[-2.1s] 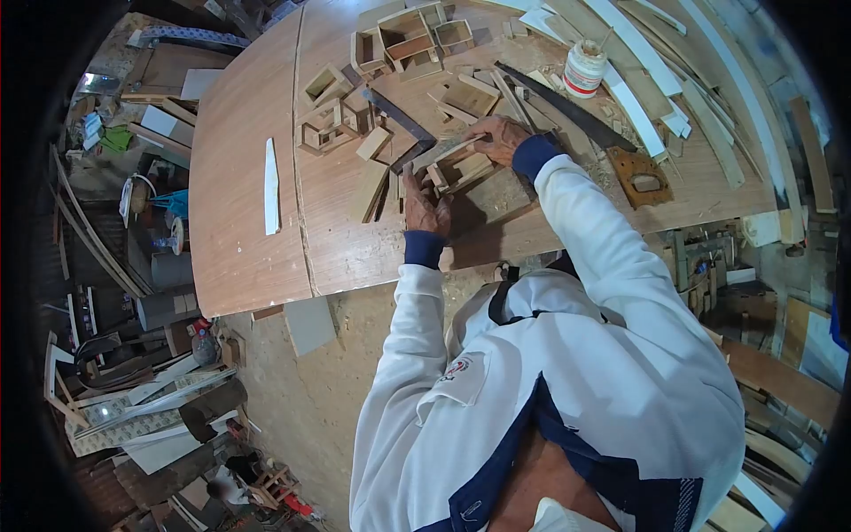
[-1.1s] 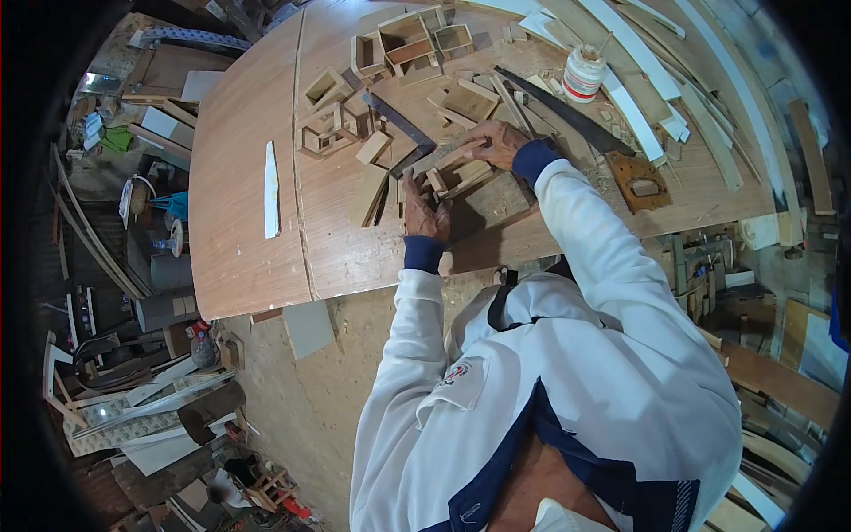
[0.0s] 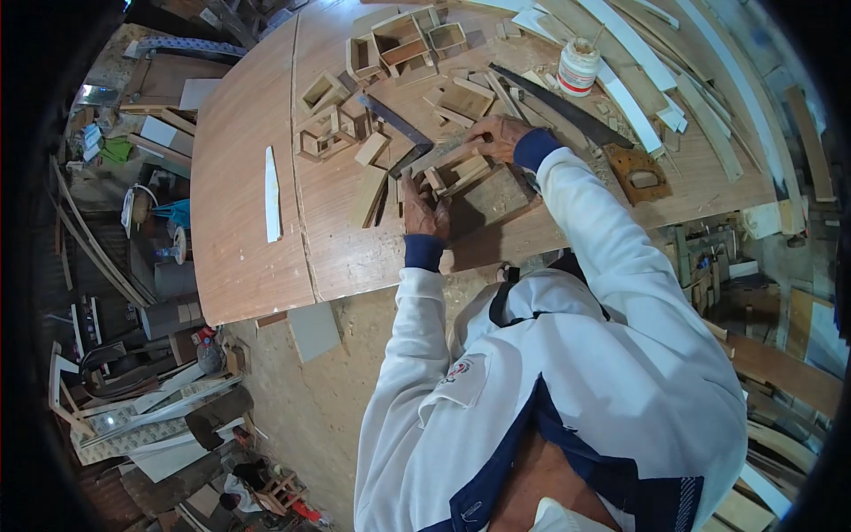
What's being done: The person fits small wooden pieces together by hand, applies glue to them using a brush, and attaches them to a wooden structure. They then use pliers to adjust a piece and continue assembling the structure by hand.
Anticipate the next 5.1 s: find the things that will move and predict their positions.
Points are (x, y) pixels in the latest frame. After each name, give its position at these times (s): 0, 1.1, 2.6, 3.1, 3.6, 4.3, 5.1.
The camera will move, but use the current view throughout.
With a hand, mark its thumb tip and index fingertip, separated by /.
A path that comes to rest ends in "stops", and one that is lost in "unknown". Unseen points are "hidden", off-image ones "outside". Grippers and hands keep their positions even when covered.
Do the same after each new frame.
long brownish wooden strip: (451, 156) (453, 156) (456, 155) (457, 155) (465, 158) (471, 174) (471, 175)
right hand: (477, 150)/(468, 141) (477, 150)/(469, 140) (485, 149)/(472, 130) (476, 137)/(477, 138) (489, 139)/(487, 141) (488, 157)/(491, 155) (490, 157)/(492, 156)

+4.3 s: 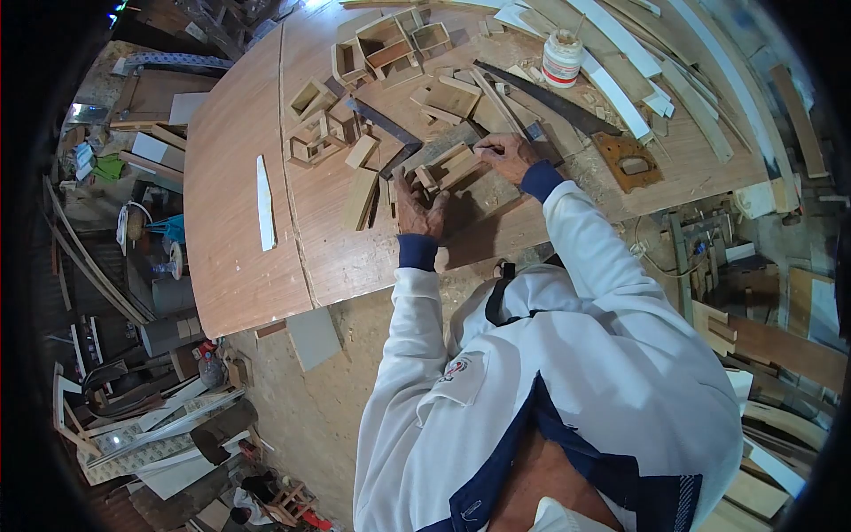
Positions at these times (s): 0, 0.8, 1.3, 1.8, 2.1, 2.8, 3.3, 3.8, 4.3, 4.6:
long brownish wooden strip: (461, 170) (461, 171) (461, 171) (460, 170) (460, 171) (456, 168) (446, 154) stops
right hand: (478, 152)/(480, 150) (480, 152)/(481, 152) (478, 152)/(480, 152) (478, 151)/(480, 151) (477, 151)/(478, 151) (476, 161)/(474, 150) (469, 140)/(466, 129) (465, 144)/(460, 134) stops

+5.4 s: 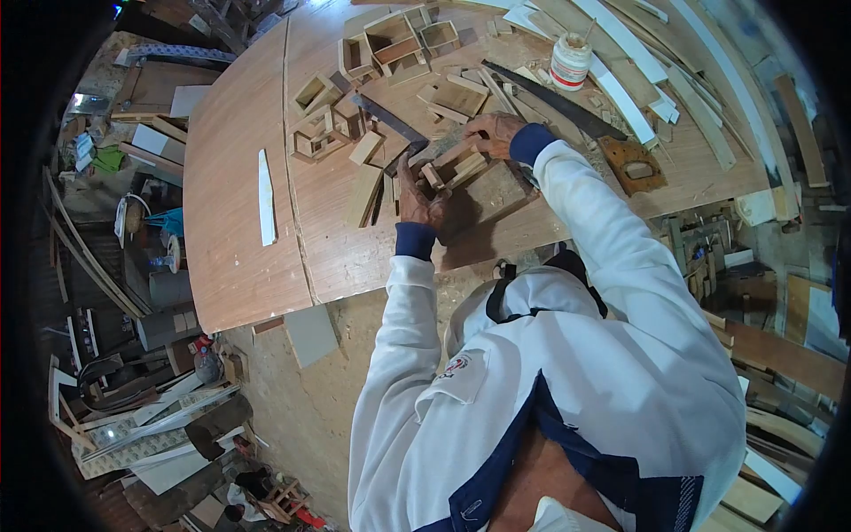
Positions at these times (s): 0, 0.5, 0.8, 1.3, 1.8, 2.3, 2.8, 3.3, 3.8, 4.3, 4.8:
long brownish wooden strip: (453, 152) (453, 150) (478, 133) (494, 152) (497, 146) (485, 145) (486, 143) (477, 134) stops
pale wooden strip: hidden hidden hidden hidden hidden hidden (377, 203) (472, 184) (463, 175) stops
left hand: (447, 194)/(407, 154) (451, 194)/(408, 156) (401, 211)/(366, 195) (401, 200)/(372, 190) (398, 201)/(376, 192) (385, 193)/(378, 195) (379, 207)/(376, 202) (462, 210)/(440, 190) (457, 196)/(417, 180) (456, 183)/(422, 177) (457, 190)/(424, 179)
right hand: (474, 146)/(467, 137) (479, 146)/(471, 134) (497, 145)/(498, 132) (508, 169)/(512, 159) (507, 162)/(515, 151) (503, 160)/(503, 149) (503, 154)/(503, 138) (505, 176)/(490, 165) (491, 164)/(475, 157) (494, 167)/(478, 148) (493, 165)/(481, 151)

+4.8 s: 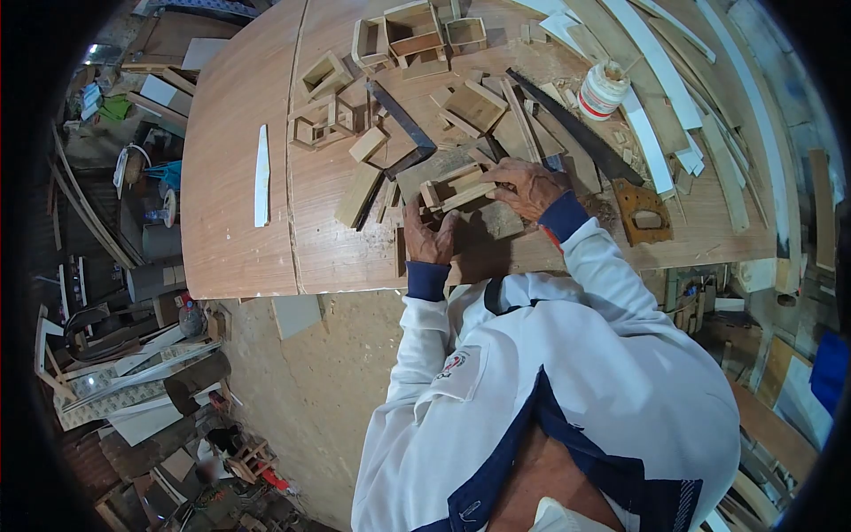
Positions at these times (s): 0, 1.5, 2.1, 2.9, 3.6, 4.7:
pale wooden strip: (468, 197) (469, 196) (500, 155) hidden hidden (498, 147)
small wooden piece: hidden hidden hidden hidden (448, 120) (482, 172)
left hand: (454, 214)/(422, 195) (442, 215)/(409, 175) (442, 216)/(405, 174) (442, 221)/(406, 176) (443, 221)/(404, 182) (443, 220)/(409, 183)
right hand: (496, 195)/(486, 178) (494, 197)/(490, 178) (517, 171)/(522, 159) (454, 143)/(447, 131) (445, 130)/(445, 121) (486, 168)/(490, 165)

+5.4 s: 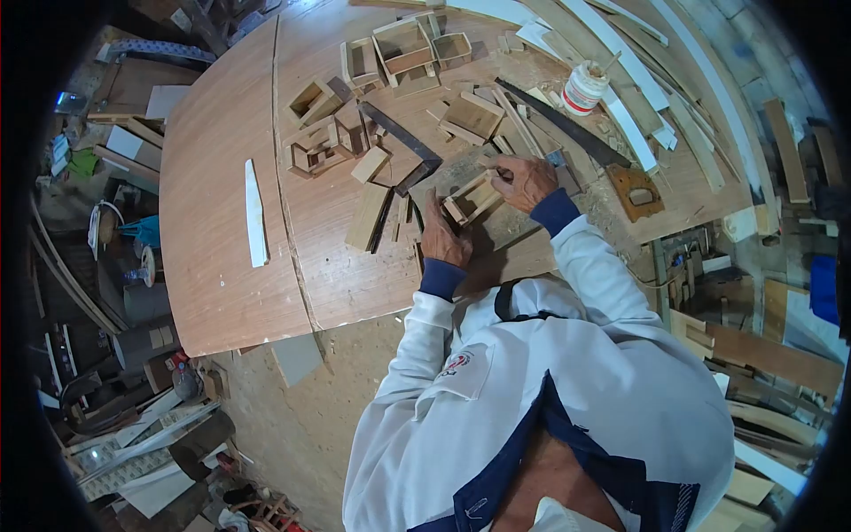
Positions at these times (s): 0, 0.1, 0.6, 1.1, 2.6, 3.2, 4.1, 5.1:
small wooden piece: (492, 174) (493, 174) (469, 196) (464, 201) (462, 194) (458, 193) (465, 174) (463, 187)
right hand: (496, 175)/(492, 166) (493, 178)/(490, 166) (469, 199)/(475, 187) (467, 203)/(472, 195) (470, 195)/(461, 186) (464, 193)/(456, 184) (469, 181)/(464, 170) (468, 195)/(457, 173)

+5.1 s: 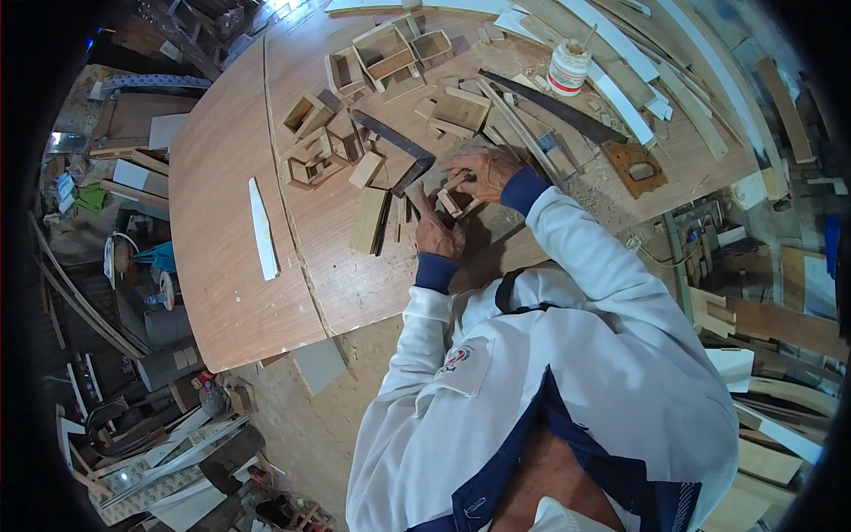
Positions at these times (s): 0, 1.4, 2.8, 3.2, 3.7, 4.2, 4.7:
small wooden piece: (455, 181) (456, 183) (456, 184) (457, 185) (456, 185) (471, 153) (465, 132)
left hand: (458, 223)/(417, 184) (454, 223)/(418, 184) (459, 221)/(417, 185) (459, 221)/(419, 185) (457, 222)/(419, 186) (452, 236)/(415, 194) (407, 218)/(387, 200)
right hand: (461, 188)/(448, 168) (460, 185)/(451, 176) (460, 189)/(453, 179) (462, 189)/(455, 179) (463, 190)/(455, 179) (469, 169)/(464, 151) (466, 135)/(464, 130)

